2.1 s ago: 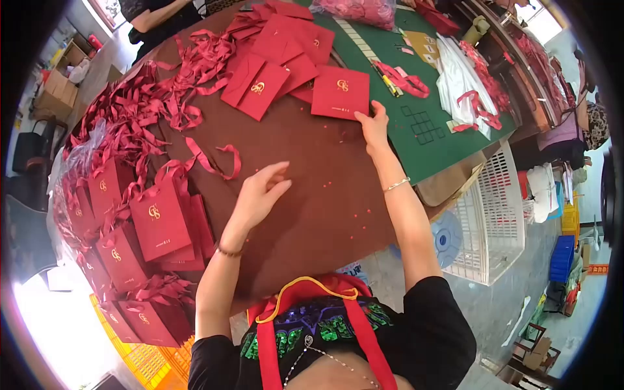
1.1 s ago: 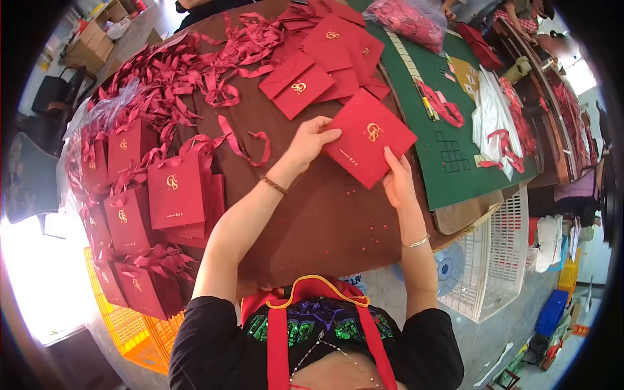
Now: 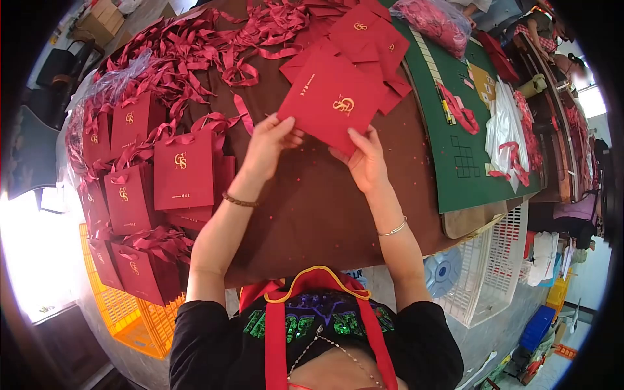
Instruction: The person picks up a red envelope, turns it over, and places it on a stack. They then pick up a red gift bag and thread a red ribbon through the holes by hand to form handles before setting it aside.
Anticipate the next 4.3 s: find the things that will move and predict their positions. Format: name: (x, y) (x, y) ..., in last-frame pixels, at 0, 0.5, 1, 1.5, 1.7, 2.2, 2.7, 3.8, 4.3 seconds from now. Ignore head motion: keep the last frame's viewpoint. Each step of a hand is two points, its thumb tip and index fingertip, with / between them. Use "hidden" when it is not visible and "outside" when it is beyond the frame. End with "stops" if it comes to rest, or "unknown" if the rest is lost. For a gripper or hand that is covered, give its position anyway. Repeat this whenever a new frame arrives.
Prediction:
red gift bag with gold logo: (331, 100) (317, 181) (285, 84) (254, 44) (299, 43) (310, 69) (366, 130) (338, 207) (338, 204)
small stack of flat red gift bags: (336, 70) (336, 70) (348, 73) (350, 63) (354, 76) (343, 84) (375, 151) (330, 169) (337, 181)
left hand: (289, 117)/(295, 122) (305, 143)/(316, 103) (275, 81)/(276, 64) (226, 43)/(227, 30) (279, 36)/(279, 24) (293, 64)/(288, 57) (340, 150)/(353, 126) (319, 191)/(286, 160) (306, 191)/(295, 175)
right hand: (353, 130)/(355, 119) (338, 155)/(333, 141) (351, 95)/(344, 75) (367, 62)/(354, 44) (379, 87)/(368, 63) (349, 72)/(362, 63) (379, 123)/(365, 113) (354, 201)/(369, 175) (381, 219)/(396, 203)

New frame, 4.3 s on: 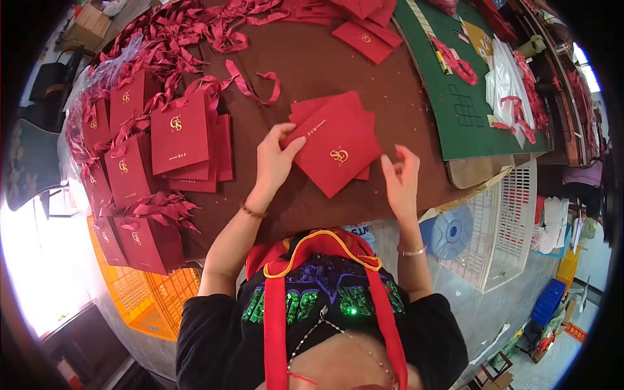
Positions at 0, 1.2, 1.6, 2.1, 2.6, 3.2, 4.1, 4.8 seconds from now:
red gift bag with gold logo: (334, 148) (329, 164) (323, 175) (314, 203) (321, 208) (319, 211) stops
red satin ribbon: (253, 95) (246, 100) (235, 118) (243, 124) (247, 163) (252, 167) (252, 169) (254, 173)
left hand: (300, 138)/(288, 123) (273, 114)/(275, 111) (275, 141)/(272, 126) (270, 150)/(270, 149) (294, 189)/(294, 184) (307, 187)/(307, 182) stops
right hand: (381, 161)/(395, 145) (354, 156)/(366, 135) (318, 168)/(323, 136) (318, 197)/(323, 172) (324, 183)/(321, 179) (322, 191)/(316, 180) stops

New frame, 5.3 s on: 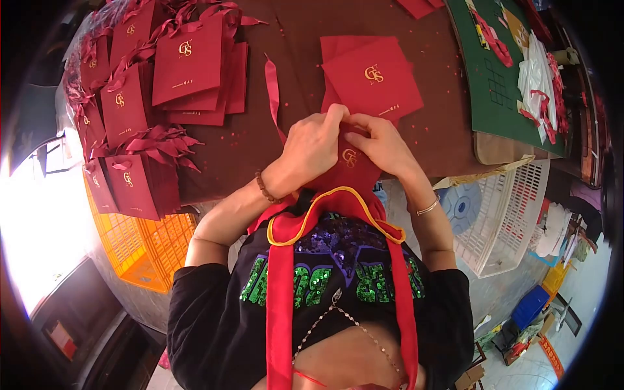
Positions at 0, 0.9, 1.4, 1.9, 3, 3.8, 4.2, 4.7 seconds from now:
red gift bag with gold logo: (345, 159) (337, 162) (331, 167) (328, 160) (335, 164) stops
red satin ribbon: (275, 105) (273, 86) (285, 137) (289, 134) (350, 123) (277, 138) (279, 147) (323, 110)
left hand: (337, 128)/(341, 114) (328, 125)/(321, 125) (320, 141)/(315, 148) (323, 80)/(321, 77) (346, 125)/(351, 120) (343, 140)/(334, 140) (349, 139)/(344, 140) (339, 135)/(330, 136)
right hand: (349, 135)/(343, 120) (343, 150)/(348, 140) (333, 155)/(335, 145) (332, 141)/(332, 125) (362, 151)/(368, 134) (354, 147)/(357, 142) (356, 145)/(354, 132) (351, 139)/(348, 130)

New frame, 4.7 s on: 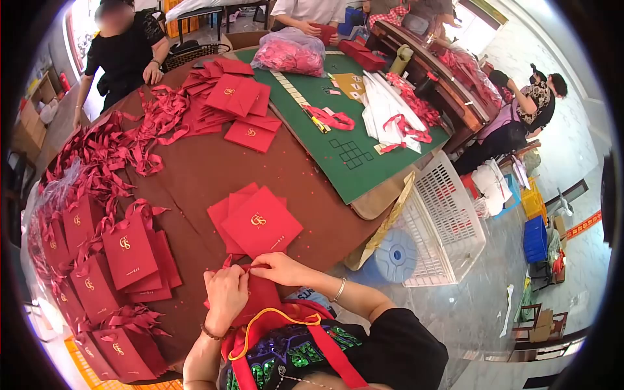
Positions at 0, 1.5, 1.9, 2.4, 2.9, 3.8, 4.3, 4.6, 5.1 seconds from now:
red gift bag with gold logo: (253, 291) (247, 298) (251, 299) (253, 300) (246, 303) (238, 307) (235, 308) (236, 308) (244, 303)
red satin ribbon: (227, 263) (207, 303) (213, 304) (213, 303) (244, 288) (227, 320) (227, 319) (228, 319) (227, 238)
left hand: (245, 274)/(241, 278) (242, 277)/(240, 265) (246, 280)/(248, 271) (248, 281)/(248, 271) (237, 283)/(232, 272) (237, 284)/(235, 283) (227, 266)/(228, 271) (240, 265)/(237, 266) (177, 232)/(178, 216)
right hand: (255, 273)/(252, 267) (256, 279)/(252, 268) (259, 278)/(255, 269) (259, 279)/(259, 274) (260, 284)/(255, 278) (249, 290)/(248, 282) (246, 294)/(245, 286) (244, 298)/(243, 283) (257, 286)/(259, 265)

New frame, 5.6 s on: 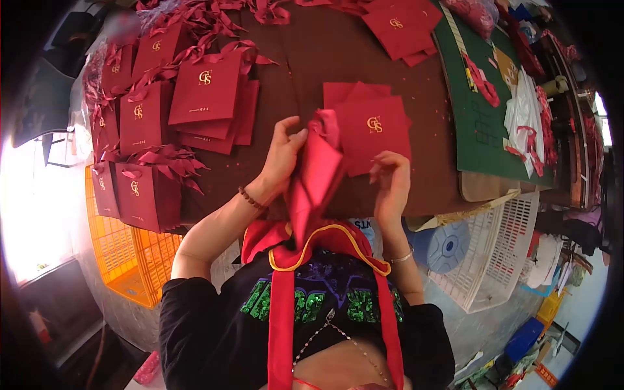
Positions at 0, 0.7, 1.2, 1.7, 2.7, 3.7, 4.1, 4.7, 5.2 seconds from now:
red gift bag with gold logo: (314, 180) (328, 171) (351, 160) (343, 190) (330, 191) (329, 197) (331, 197) (330, 196) (338, 203)
red satin ribbon: (327, 125) (343, 126) (358, 112) (335, 141) (322, 140) (318, 145) (319, 144) (321, 143) (359, 147)
red satin ribbon: hidden (278, 10) (327, 80) (286, 133) (281, 156) (271, 160) (272, 158) (273, 154) (281, 151)
left hand: (307, 131)/(299, 118) (288, 29)/(280, 12) (322, 105)/(317, 103) (276, 156)/(272, 148) (283, 118)/(284, 115) (323, 175)/(322, 170) stops
right hand: (394, 166)/(382, 155) (354, 170)/(349, 146) (373, 155)/(368, 131) (352, 172)/(365, 167) (341, 176)/(349, 160) (339, 177)/(335, 165) unknown

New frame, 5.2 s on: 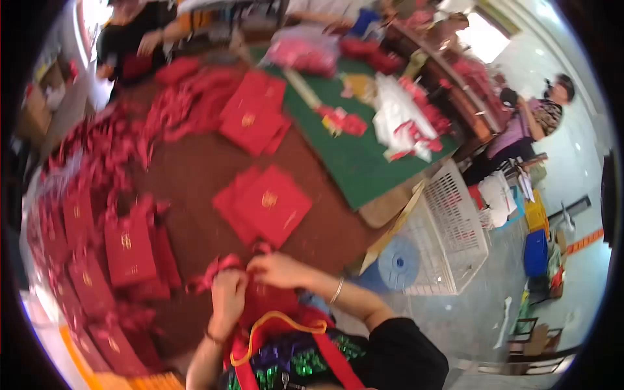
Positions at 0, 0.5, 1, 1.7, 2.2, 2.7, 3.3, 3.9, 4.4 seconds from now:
red gift bag with gold logo: (268, 297) (263, 301) (256, 300) (254, 304) (259, 303) (256, 305) (254, 306) (252, 307) (247, 306)
red satin ribbon: (259, 248) (250, 252) (232, 263) (228, 268) (230, 268) (250, 257) (245, 259) (242, 260) hidden
red satin ribbon: (205, 280) (200, 284) (196, 285) (197, 286) (202, 285) (196, 287) stops
left hand: (244, 281)/(244, 280) (240, 290)/(238, 288) (224, 289)/(222, 286) (232, 290)/(232, 287) (240, 291)/(237, 289) (237, 288)/(236, 285) (232, 293)/(232, 290) (237, 291)/(237, 283) (228, 292)/(227, 282)
right hand: (256, 279)/(249, 269) (252, 284)/(244, 274) (252, 283)/(246, 275) (250, 284)/(243, 281) (253, 287)/(246, 281) (247, 285)/(240, 277) (244, 286)/(237, 278) (242, 286)/(237, 282) (240, 280)/(241, 279)

